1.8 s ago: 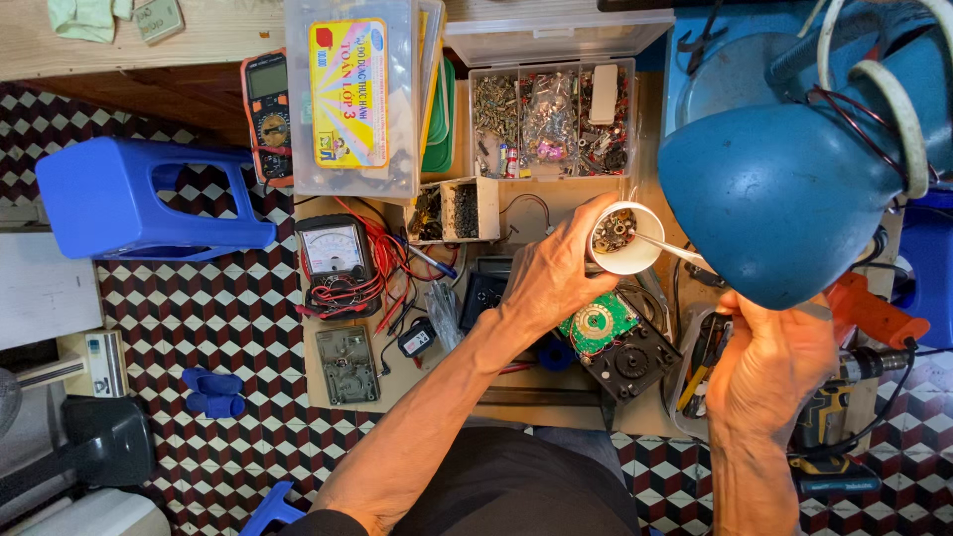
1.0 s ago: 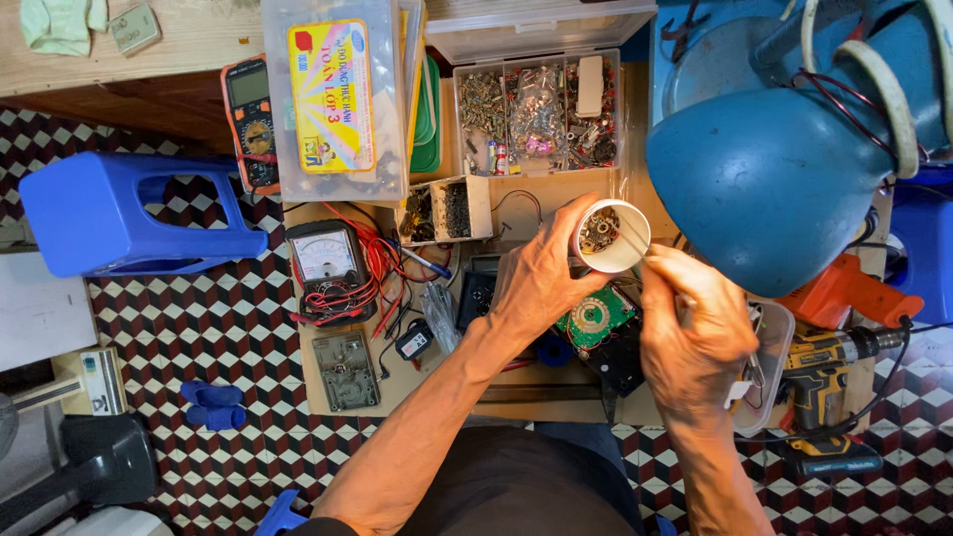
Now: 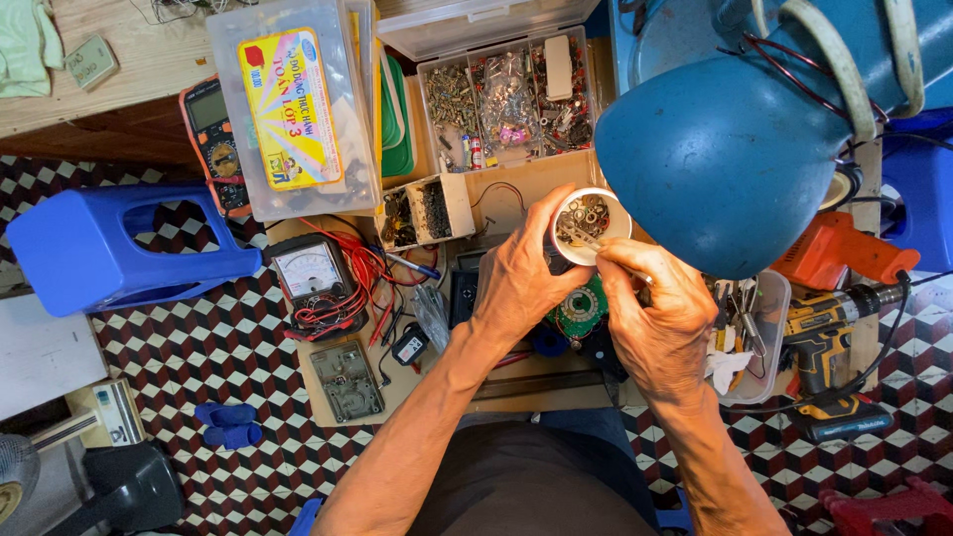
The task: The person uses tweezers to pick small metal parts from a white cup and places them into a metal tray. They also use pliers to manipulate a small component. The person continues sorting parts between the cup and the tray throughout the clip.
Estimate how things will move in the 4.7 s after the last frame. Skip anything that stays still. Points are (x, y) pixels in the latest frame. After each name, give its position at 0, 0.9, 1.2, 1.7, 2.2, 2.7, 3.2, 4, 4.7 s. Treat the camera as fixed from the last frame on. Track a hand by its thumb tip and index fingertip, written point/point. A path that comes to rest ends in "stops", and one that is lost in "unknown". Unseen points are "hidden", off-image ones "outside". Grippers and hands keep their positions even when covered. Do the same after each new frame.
white cup of small metal parts: (588, 228) (606, 233) (605, 235) (607, 237) (610, 236) (614, 240) (617, 246) (618, 249) (611, 253)
metal tweezers: (614, 256) (655, 254) (653, 254) (636, 250) (641, 245) (663, 247) (653, 244) (660, 249) (642, 257)
left hand: (595, 267)/(566, 188) (618, 272)/(583, 192) (616, 274)/(580, 195) (612, 277)/(583, 196) (618, 277)/(586, 196) (620, 280)/(591, 197) (620, 285)/(594, 201) (621, 288)/(596, 206) (621, 291)/(597, 212)
right hand: (603, 261)/(610, 250) (651, 255)/(662, 244) (648, 252)/(654, 250) (625, 249)/(635, 240) (629, 243)/(635, 238) (660, 250)/(668, 248) (647, 245)/(652, 240) (660, 249)/(662, 249) (652, 266)/(657, 258)

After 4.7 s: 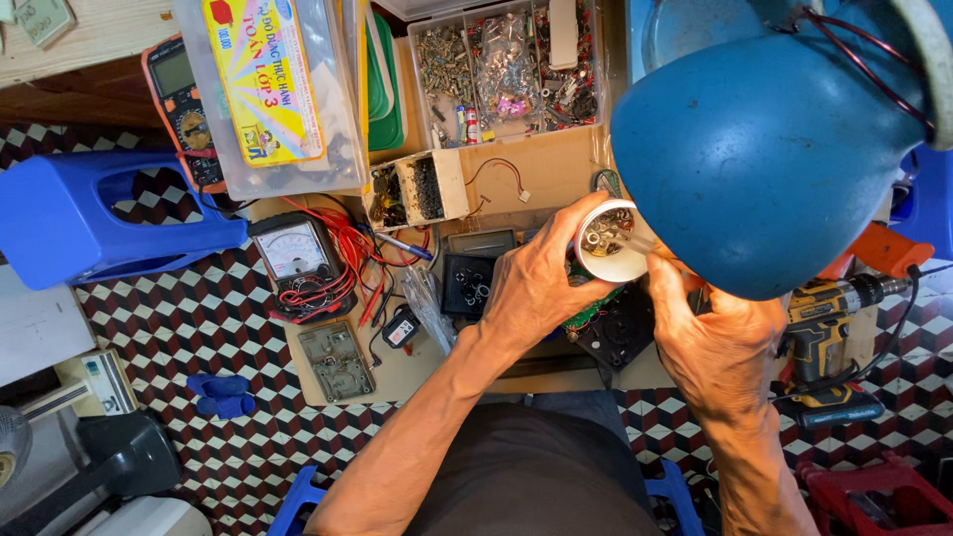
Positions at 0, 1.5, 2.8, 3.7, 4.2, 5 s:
white cup of small metal parts: (614, 241) (608, 244) (603, 218) stops
metal tweezers: (646, 247) hidden (620, 243) (646, 243) (630, 230) (646, 241)
left hand: (622, 281)/(601, 197) (621, 283)/(602, 194) (606, 255)/(582, 175) stops
right hand: (657, 258)/(663, 249) (649, 249)/(656, 248) (619, 245)/(626, 240) (645, 247)/(654, 234) (631, 233)/(634, 226) (643, 242)/(650, 237)

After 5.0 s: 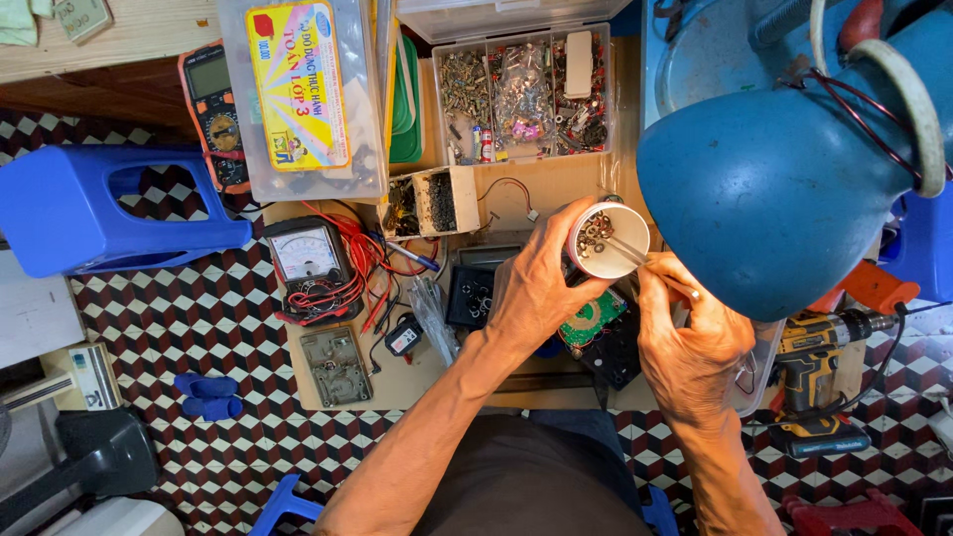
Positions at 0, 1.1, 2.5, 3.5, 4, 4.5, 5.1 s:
white cup of small metal parts: (608, 241) (616, 243) (603, 233) (584, 227) stops
metal tweezers: (651, 265) (666, 277) (633, 247) hidden hidden hidden hidden
left hand: (616, 278)/(587, 199) (621, 283)/(597, 199) (606, 270)/(583, 189) (599, 264)/(574, 184) (606, 264)/(586, 185) stops
right hand: (647, 266)/(655, 262) (668, 280)/(680, 282) (630, 245)/(635, 240) (634, 251)/(642, 244) (637, 253)/(640, 242) (638, 253)/(644, 243) (639, 252)/(645, 248)

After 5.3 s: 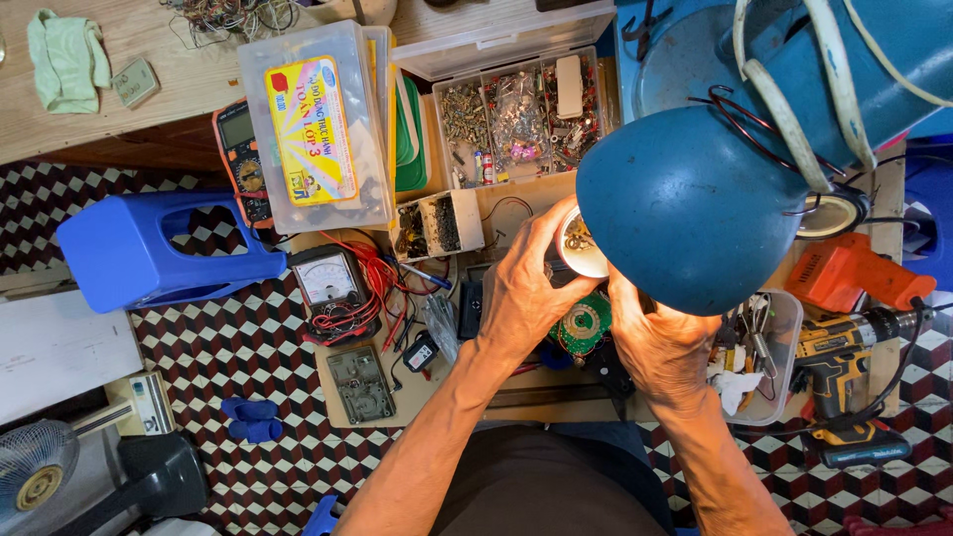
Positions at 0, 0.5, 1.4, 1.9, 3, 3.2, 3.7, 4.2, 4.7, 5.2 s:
white cup of small metal parts: (582, 243) (581, 243) (581, 242) (585, 242) (594, 248) stops
metal tweezers: hidden hidden (602, 258) (655, 283) (618, 249) (618, 253) (624, 253) (645, 276) (630, 249) (632, 250)
right hand: (617, 258)/(621, 247) (639, 279)/(646, 276) (649, 282)/(660, 277) (682, 298)/(702, 297) (637, 252)/(647, 249) (634, 263)/(645, 254) (650, 264)/(661, 259) (657, 283)/(678, 273) (652, 265)/(672, 253) (639, 261)/(645, 256)

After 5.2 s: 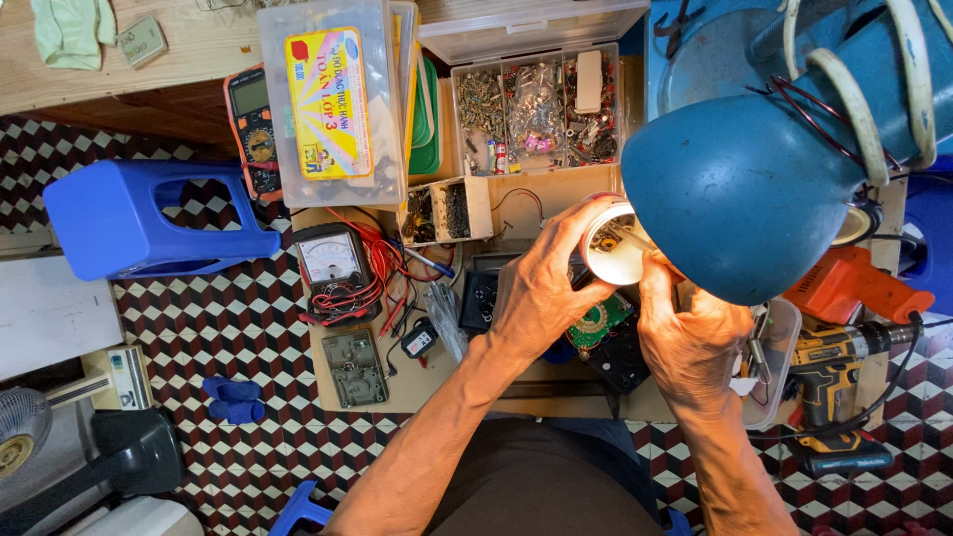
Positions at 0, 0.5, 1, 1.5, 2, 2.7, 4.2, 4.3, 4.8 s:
metal tweezers: (645, 247) (647, 251) (652, 254) (678, 274) (666, 277) (686, 279) (659, 259) stops
right hand: (651, 258)/(658, 254) (655, 261)/(665, 257) (660, 265)/(673, 266) (676, 276)/(691, 278) (663, 281)/(677, 272) (685, 281)/(707, 285) (656, 265)/(667, 259) stops

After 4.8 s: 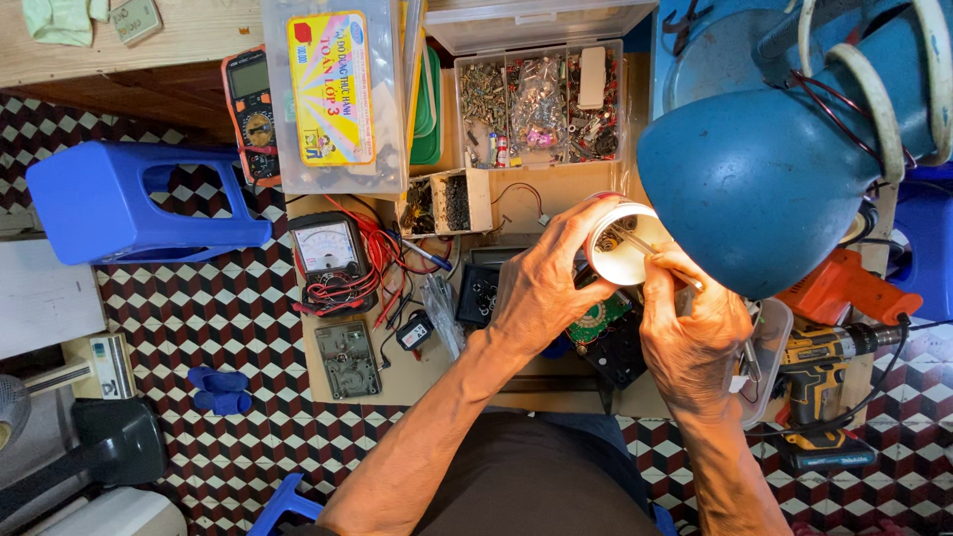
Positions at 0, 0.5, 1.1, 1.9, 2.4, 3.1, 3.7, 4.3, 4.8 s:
white cup of small metal parts: (625, 244) (619, 238) (560, 212) stops
metal tweezers: (657, 256) (666, 261) (687, 285) (670, 299) (646, 305) (622, 293) (602, 283) (649, 276) (650, 294)
left hand: (625, 282)/(611, 200) (618, 275)/(598, 197) (566, 236)/(544, 185) (567, 243)/(591, 250) (562, 246)/(589, 261) (555, 245)/(578, 249) (575, 233)/(600, 221) (597, 270)/(603, 248) (604, 292)/(613, 267)
right hand: (654, 262)/(664, 257) (665, 268)/(680, 263) (693, 288)/(711, 295) (671, 306)/(694, 311) (642, 314)/(662, 311) (791, 392)/(759, 375) (586, 298)/(600, 260) (631, 274)/(630, 251) (623, 291)/(625, 270)

